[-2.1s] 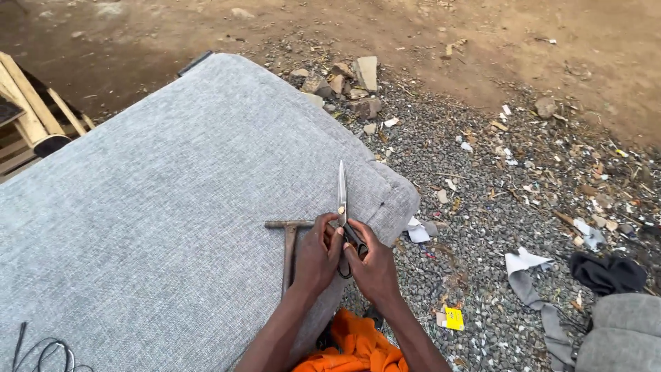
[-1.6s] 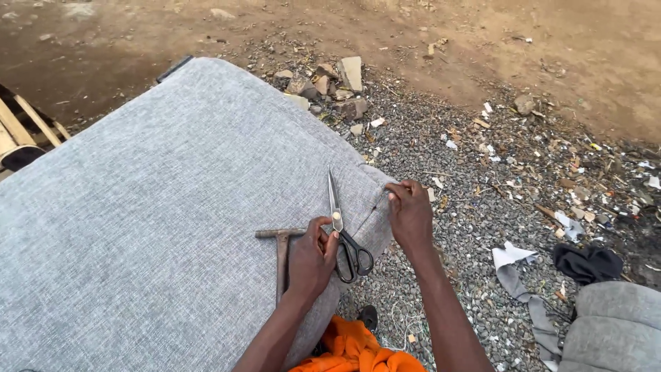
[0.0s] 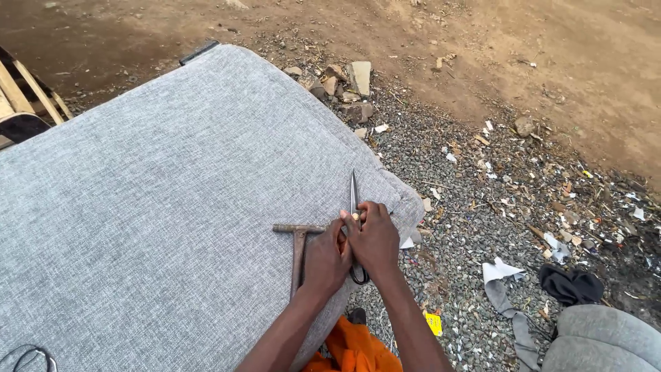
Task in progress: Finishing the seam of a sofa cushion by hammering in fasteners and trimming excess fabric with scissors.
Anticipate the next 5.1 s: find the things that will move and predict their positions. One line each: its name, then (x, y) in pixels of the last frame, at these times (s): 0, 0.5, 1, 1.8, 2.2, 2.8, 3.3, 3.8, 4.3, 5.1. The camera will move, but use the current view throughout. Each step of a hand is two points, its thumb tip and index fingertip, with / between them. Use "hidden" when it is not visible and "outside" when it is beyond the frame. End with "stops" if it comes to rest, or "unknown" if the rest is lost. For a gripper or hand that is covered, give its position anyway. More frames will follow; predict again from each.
black-handled tailor's scissors: (355, 218) (383, 228) (457, 198) (404, 154) (375, 104) (347, 75) (317, 59) (307, 62) (303, 58) (299, 58)
left hand: (349, 238)/(348, 229) (353, 232)/(356, 221) (364, 195)/(360, 192) (376, 141)/(343, 124) (355, 106)/(326, 93) (320, 87)/(307, 79) (289, 81)/(282, 79) (279, 79)/(275, 78) (275, 76)/(271, 74) (270, 74)/(268, 73)
right hand: (345, 218)/(360, 212) (387, 210)/(384, 211) (453, 186)/(446, 199) (394, 151)/(391, 160) (367, 102)/(367, 111) (340, 73)/(346, 85) (310, 63)/(306, 69) (307, 62)/(304, 65) (304, 57)/(301, 60) (301, 57)/(296, 59)

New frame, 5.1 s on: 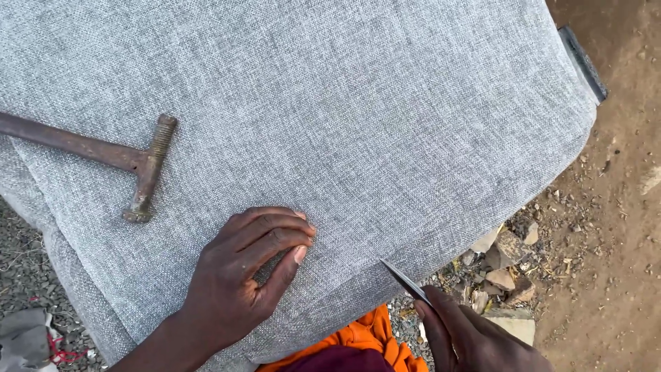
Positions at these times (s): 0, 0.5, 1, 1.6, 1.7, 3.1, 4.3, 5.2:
black-handled tailor's scissors: (430, 304) (437, 299) (424, 304) (421, 318) (420, 317) (432, 308) (433, 297) (431, 294)
left hand: (303, 255)/(309, 248) (308, 257)/(313, 250) (304, 250)/(306, 246) (304, 250)/(307, 247) (306, 250)/(308, 247) (441, 347)/(436, 309) (457, 345)/(457, 283) (463, 328)/(471, 301)
right hand: (431, 309)/(431, 294) (433, 311)/(434, 292) (408, 300)/(409, 290) (407, 319)/(411, 303) (406, 322)/(412, 307) (417, 303)/(419, 282) (427, 316)/(430, 285) (430, 299)/(436, 302)

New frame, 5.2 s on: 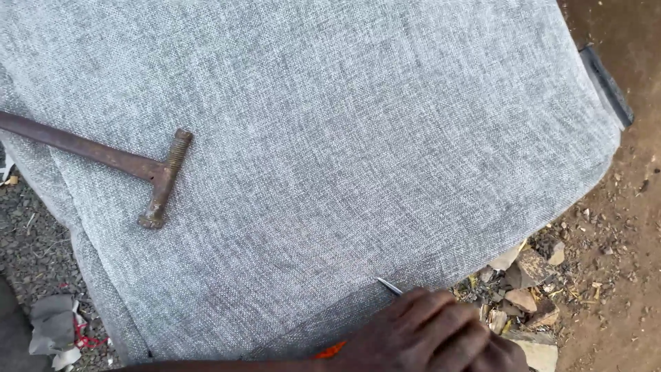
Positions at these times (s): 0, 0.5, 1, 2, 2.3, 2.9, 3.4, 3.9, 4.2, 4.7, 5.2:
black-handled tailor's scissors: (426, 314) (413, 307) outside (388, 156) (256, 132) stops
T-shaped metal hammer: (99, 152) (99, 152) (99, 152) (95, 177) (135, 129) (340, 153) (379, 123) (391, 131) (381, 135) (370, 124) (360, 140)
left hand: (462, 352)/(471, 324) (443, 333)/(442, 306) (455, 361)/(436, 345) (107, 177)/(92, 157) (151, 145)/(149, 144) (299, 144)/(283, 134) (315, 133)/(319, 123) (324, 129)/(334, 130) (317, 132)/(344, 133) (362, 125)/(400, 124) (395, 123)/(395, 138)
right hand: (437, 321)/(444, 325) (426, 324)/(426, 314) unknown

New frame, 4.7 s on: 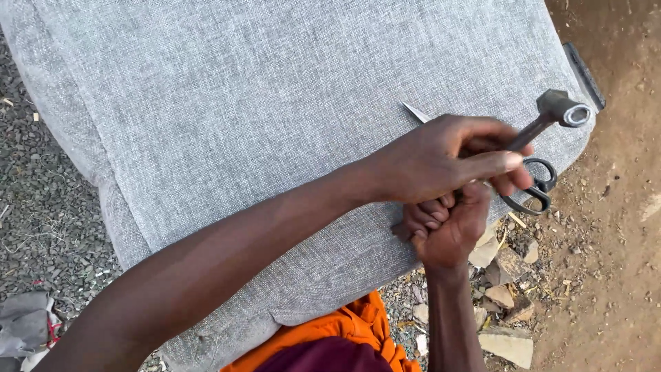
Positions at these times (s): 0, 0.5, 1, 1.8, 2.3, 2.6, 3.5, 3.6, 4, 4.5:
black-handled tailor's scissors: (475, 157) (475, 157) (475, 157) (475, 157) (475, 157) (475, 157) (436, 93) (413, 86) (434, 96) (351, 97)
T-shaped metal hammer: (501, 155) (477, 165) (503, 162) (475, 158) (477, 160) (608, 195) (650, 297) (645, 306) (644, 241) (608, 165)
left hand: (519, 161)/(531, 161) (505, 153)/(495, 165) (547, 155)/(530, 150) (511, 145)/(520, 146) (510, 129)/(508, 144) (660, 172)/(624, 205) (419, 98)/(422, 88) (402, 93)/(405, 78) (423, 126)/(438, 102) (419, 183)/(426, 171)
right hand: (477, 169)/(453, 202) (442, 204)/(409, 223) (447, 208)/(434, 212) (429, 198)/(415, 219) (440, 198)/(417, 222) (568, 244)/(539, 249) (642, 318)/(580, 331) (638, 322)/(578, 333) (652, 267)/(581, 277) (583, 195)/(529, 213)

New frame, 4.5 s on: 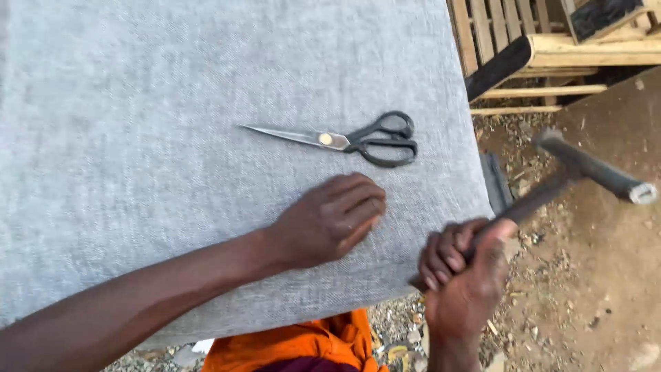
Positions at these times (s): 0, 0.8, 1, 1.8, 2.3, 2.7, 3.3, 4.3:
T-shaped metal hammer: (522, 209) (445, 174) (427, 167) (512, 186) (636, 233) (618, 222) (543, 211) (510, 214)
left hand: (376, 219)/(383, 209) (378, 206)/(382, 200) (382, 191)/(391, 179) (535, 137)/(529, 191) (419, 181)/(437, 144) (424, 193)/(452, 171) (378, 242)/(419, 200) (365, 232)/(389, 238)
right hand: (506, 235)/(465, 250) (434, 200)/(401, 227) (425, 187)/(397, 221) (488, 228)/(472, 269) (626, 248)/(558, 272) (601, 239)/(539, 265) (531, 227)/(482, 255) (499, 226)/(459, 259)

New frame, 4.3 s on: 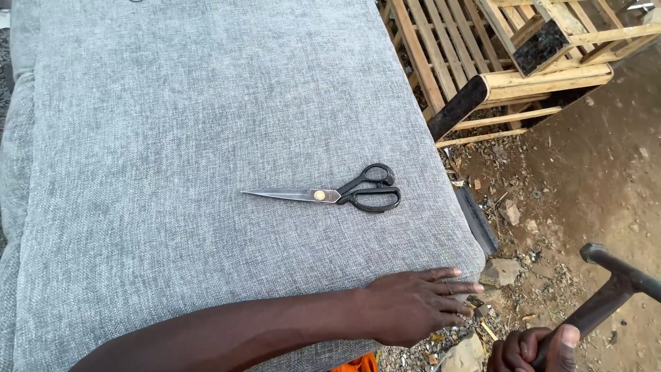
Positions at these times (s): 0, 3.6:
T-shaped metal hammer: (585, 318) (242, 289)
left hand: (437, 323)/(458, 329) outside
right hand: (574, 330)/(533, 360) (241, 304)/(247, 327)

